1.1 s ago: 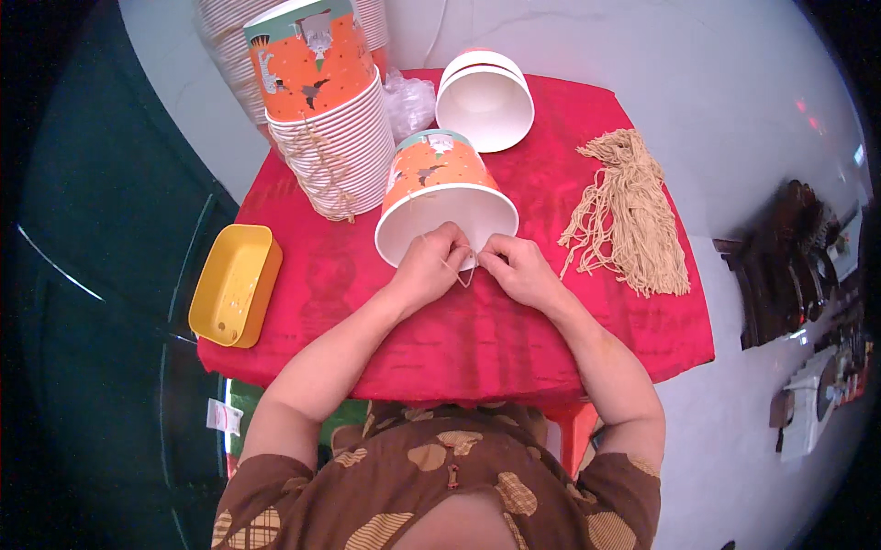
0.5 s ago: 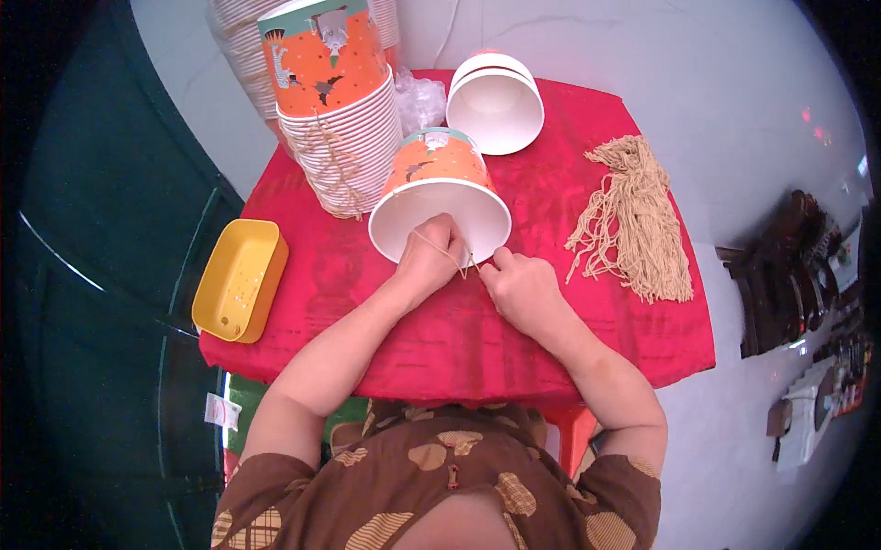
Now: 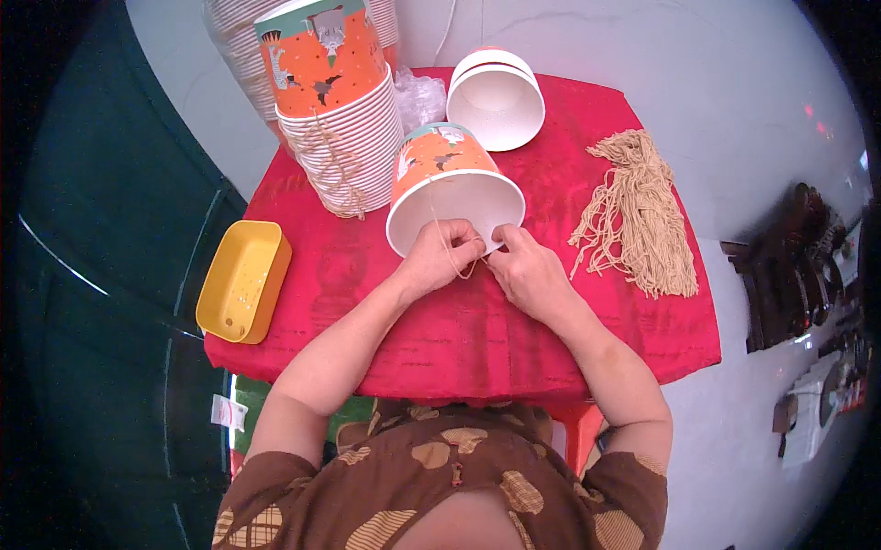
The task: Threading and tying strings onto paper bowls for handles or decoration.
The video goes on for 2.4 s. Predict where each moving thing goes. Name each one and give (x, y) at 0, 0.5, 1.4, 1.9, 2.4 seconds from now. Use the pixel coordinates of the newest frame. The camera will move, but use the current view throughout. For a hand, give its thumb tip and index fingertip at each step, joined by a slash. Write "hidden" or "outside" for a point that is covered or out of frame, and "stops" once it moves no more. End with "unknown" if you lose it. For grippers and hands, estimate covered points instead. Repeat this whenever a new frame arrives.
orange patterned paper bowl: (452, 190) (451, 190) (442, 199) (443, 198) (430, 200)
tan handle string: (452, 258) (475, 257) (475, 255) (466, 256) (465, 259)
right hand: (498, 265)/(500, 261) (498, 265)/(496, 262) (496, 259)/(495, 251) (486, 265)/(485, 257) (496, 275)/(508, 279)

